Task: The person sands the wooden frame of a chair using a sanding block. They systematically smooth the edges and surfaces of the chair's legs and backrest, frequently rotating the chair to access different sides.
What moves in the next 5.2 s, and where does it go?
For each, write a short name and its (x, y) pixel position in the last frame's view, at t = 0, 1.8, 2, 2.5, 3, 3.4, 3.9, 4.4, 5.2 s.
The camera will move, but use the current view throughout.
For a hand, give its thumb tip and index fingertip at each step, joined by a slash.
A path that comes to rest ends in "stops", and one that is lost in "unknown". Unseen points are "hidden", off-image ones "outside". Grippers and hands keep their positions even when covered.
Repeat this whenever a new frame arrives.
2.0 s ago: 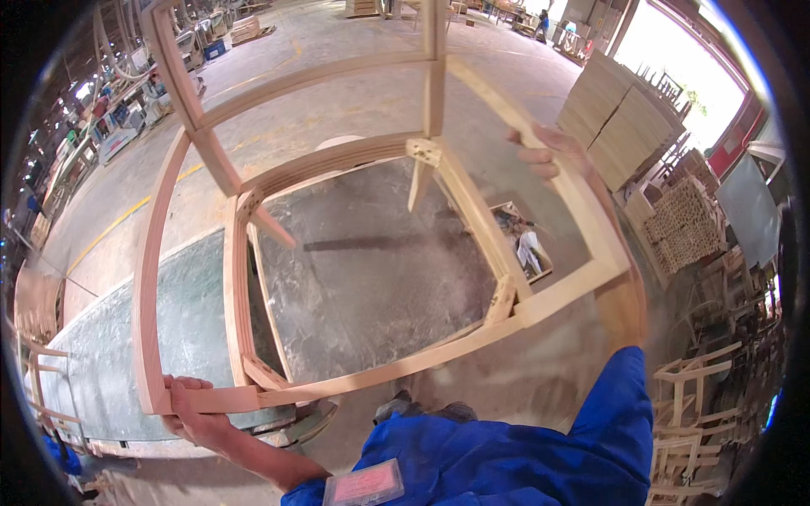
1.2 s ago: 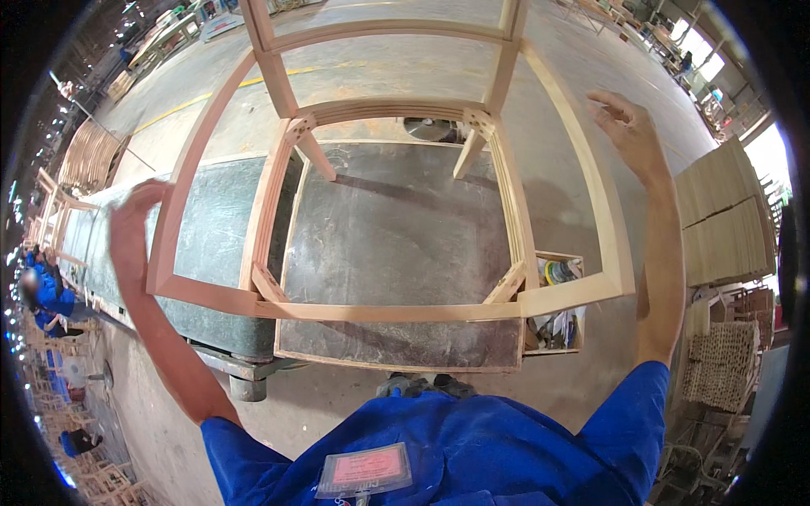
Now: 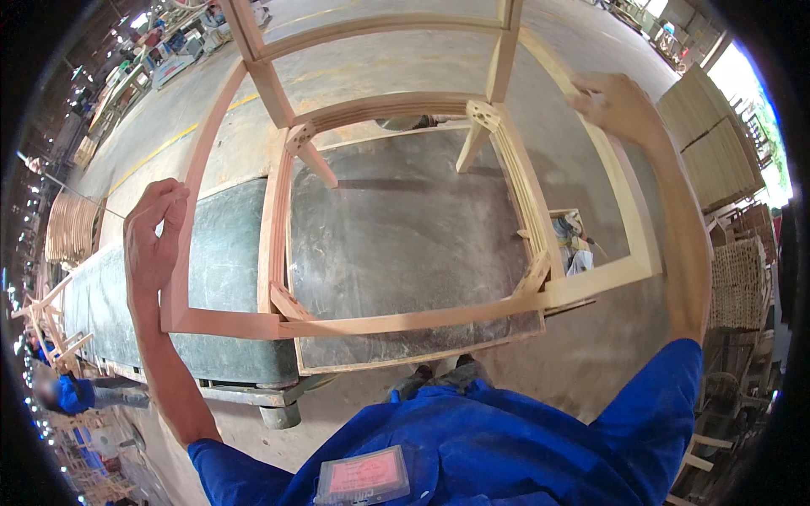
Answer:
wooden armchair frame: (390, 105) (413, 104) (413, 104) (413, 104) (413, 104) (413, 104) (379, 119) (422, 103) (403, 112)
gray folded sandpaper disc: hidden hidden hidden (553, 273) (594, 297) (634, 342) (638, 189) (656, 216) (615, 272)
left hand: (179, 199)/(179, 190) (149, 215)/(153, 202) (176, 277)/(168, 268) (432, 425)/(436, 428) (588, 373)/(573, 352) (623, 359)/(633, 337) (630, 226)/(633, 182) (647, 238)/(648, 202) (607, 267)/(615, 256)
right hand: (580, 108)/(577, 82) (603, 105)/(594, 96) (618, 183)/(613, 180) (554, 275)/(548, 265) (607, 294)/(606, 289) (669, 294)/(666, 268) (544, 78)/(534, 65) (572, 88)/(557, 75) (550, 130)/(525, 125)

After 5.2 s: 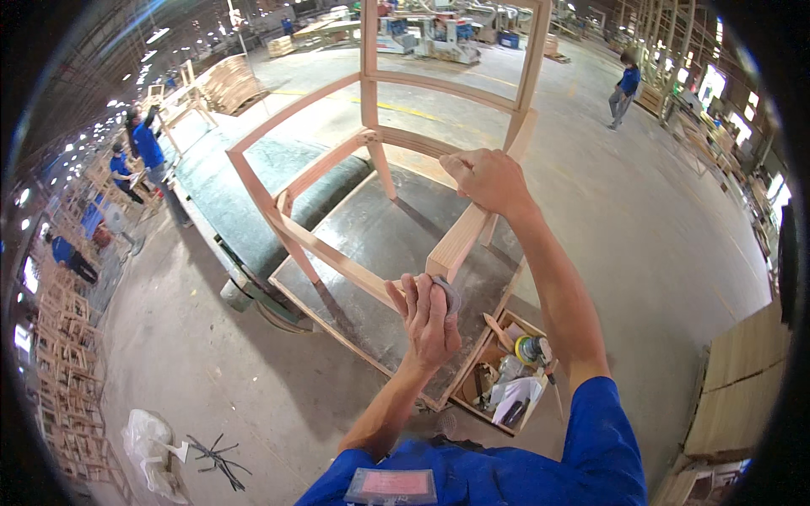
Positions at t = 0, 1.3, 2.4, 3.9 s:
wooden armchair frame: (418, 143) (419, 147) (424, 146) (435, 143)
gray folded sandpaper disc: (445, 295) (433, 261) stops
left hand: (450, 296)/(437, 263) (434, 284)/(418, 248) (464, 261)/(415, 235) (460, 252)/(428, 205)
right hand: (453, 162)/(457, 166) (451, 153)/(461, 167) (452, 153)/(457, 162) (493, 123)/(490, 137)

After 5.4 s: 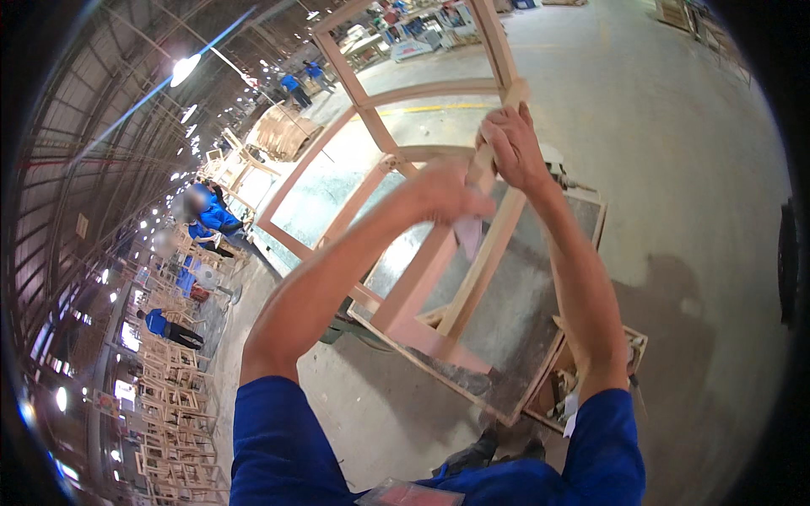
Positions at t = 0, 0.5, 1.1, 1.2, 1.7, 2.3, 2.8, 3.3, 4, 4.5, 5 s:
wooden armchair frame: (428, 154) (424, 165) (431, 159) (448, 154) (444, 152) (440, 154) (430, 156) (441, 156) (433, 158) stops
gray folded sandpaper disc: (467, 231) (462, 221) (479, 199) (452, 255) (491, 185) (395, 277) hidden hidden hidden (452, 305) (450, 328)
left hand: (484, 225)/(463, 197) (480, 211)/(459, 194) (499, 186)/(481, 189) (460, 246)/(443, 238) (512, 177)/(491, 185) (379, 277)/(381, 258) (388, 255)/(473, 190) (445, 336)/(505, 261) (407, 303)/(464, 220) (447, 318)/(447, 260) (447, 332)/(453, 305)
right hand: (489, 128)/(487, 141) (483, 132)/(474, 141) (504, 99)/(468, 106) (513, 99)/(475, 100) (504, 110)/(482, 107) (508, 109)/(492, 113) (505, 95)/(496, 107) (513, 81)/(516, 113) (522, 72)/(515, 105) (511, 69)/(504, 103) (508, 73)/(508, 99)

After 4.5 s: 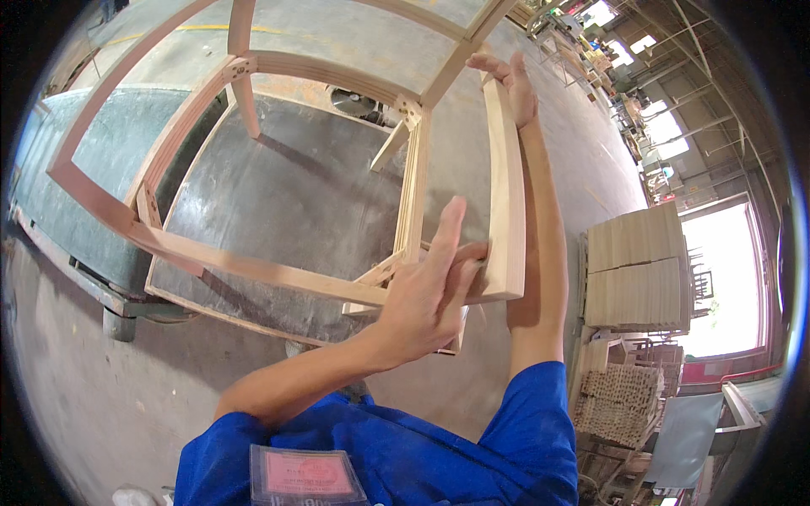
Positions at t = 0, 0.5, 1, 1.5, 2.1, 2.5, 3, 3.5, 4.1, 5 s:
wooden armchair frame: (329, 73) (329, 74) (333, 77) (311, 78) (289, 81) (308, 77) (319, 72) (340, 75) (314, 71) (364, 74)
gray folded sandpaper disc: (478, 263) (466, 288) (488, 283) (416, 278) (410, 284) (490, 246) (497, 230) (504, 211) (489, 163) (542, 192)
left hand: (467, 278)/(451, 212) (451, 293)/(469, 263) (455, 303)/(475, 269) (416, 302)/(432, 266) (398, 299)/(413, 271) (484, 234)/(496, 245) (502, 204)/(517, 215) (510, 200)/(522, 222) (501, 197)/(503, 199) (495, 172)/(511, 163)
right hand: (521, 46)/(464, 54) (512, 45)/(467, 52) (512, 47)/(472, 54) (483, 41)/(457, 48) (543, 201)/(494, 199) (502, 125)/(525, 115) (515, 128)/(531, 117) (543, 128)/(532, 119) (538, 123)/(528, 117) (566, 204)/(550, 180)

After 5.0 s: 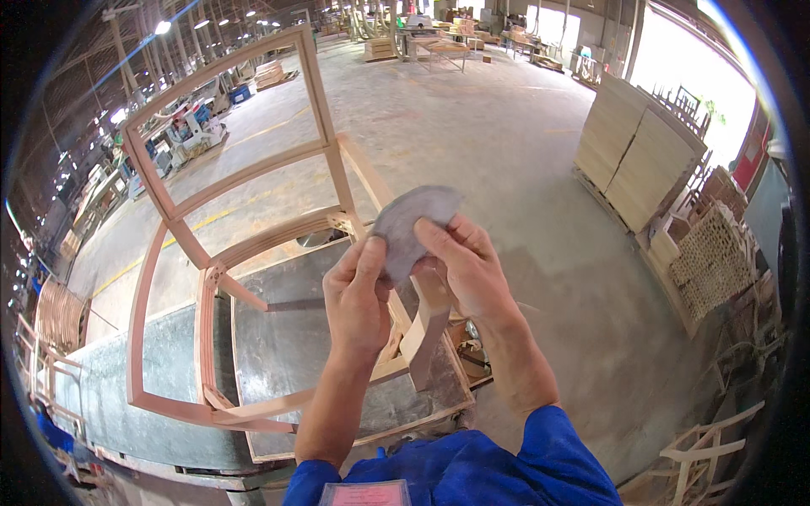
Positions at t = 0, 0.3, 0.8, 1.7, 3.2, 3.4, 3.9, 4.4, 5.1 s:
wooden armchair frame: (278, 235) (278, 235) (288, 226) (292, 220) (317, 220) (319, 219) (308, 223) (304, 220) (300, 223)
gray folded sandpaper disc: (413, 225) (453, 226) (434, 222) (421, 195) (414, 313) (417, 322) (413, 330) (402, 356) (420, 290)
left hand: (369, 245)/(381, 226) (403, 325)/(389, 294) (444, 352)/(409, 311) (435, 354)/(413, 319) (411, 355)/(389, 336) (419, 350)/(384, 321) (372, 339)/(345, 317) (358, 340)/(371, 332) (359, 331)/(369, 330)
right hand: (433, 217)/(413, 211) (460, 219)/(449, 229) (426, 239)/(422, 256) (416, 222)/(417, 238) (414, 334)/(408, 312) (415, 353)/(408, 308) (419, 360)/(415, 312) (402, 347)/(407, 331) (423, 320)/(422, 327)

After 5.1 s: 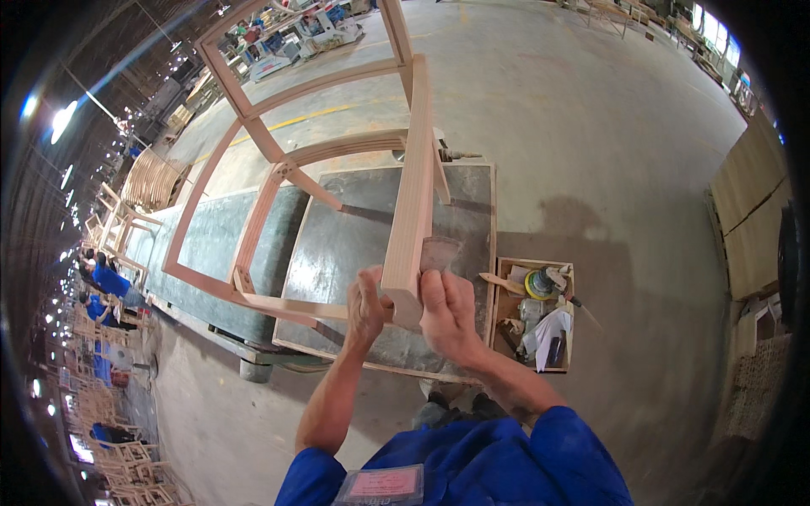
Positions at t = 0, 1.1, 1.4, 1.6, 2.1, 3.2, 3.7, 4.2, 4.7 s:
wooden armchair frame: (344, 145) (269, 205) (269, 205) (269, 205) (274, 202) (298, 163) (301, 164) (333, 152) (334, 153)
gray folded sandpaper disc: (438, 256) (380, 303) (318, 317) (314, 328) (308, 355) (246, 324) (260, 327) (422, 315) (445, 255)
left hand: (364, 272)/(391, 271) (380, 330)/(383, 281) (323, 334)/(327, 322) (328, 343)/(329, 341) (318, 364)/(298, 351) (242, 331)/(249, 321) (257, 336)/(261, 324) (389, 320)/(410, 300) (403, 269)/(431, 242)
right hand: (423, 289)/(425, 295) (368, 307)/(364, 280) (379, 271)/(381, 259) (395, 254)/(405, 244) (391, 246)/(409, 226) (435, 145)/(453, 152) (443, 137)/(453, 160) (448, 87)/(443, 103) (447, 85)/(439, 106)

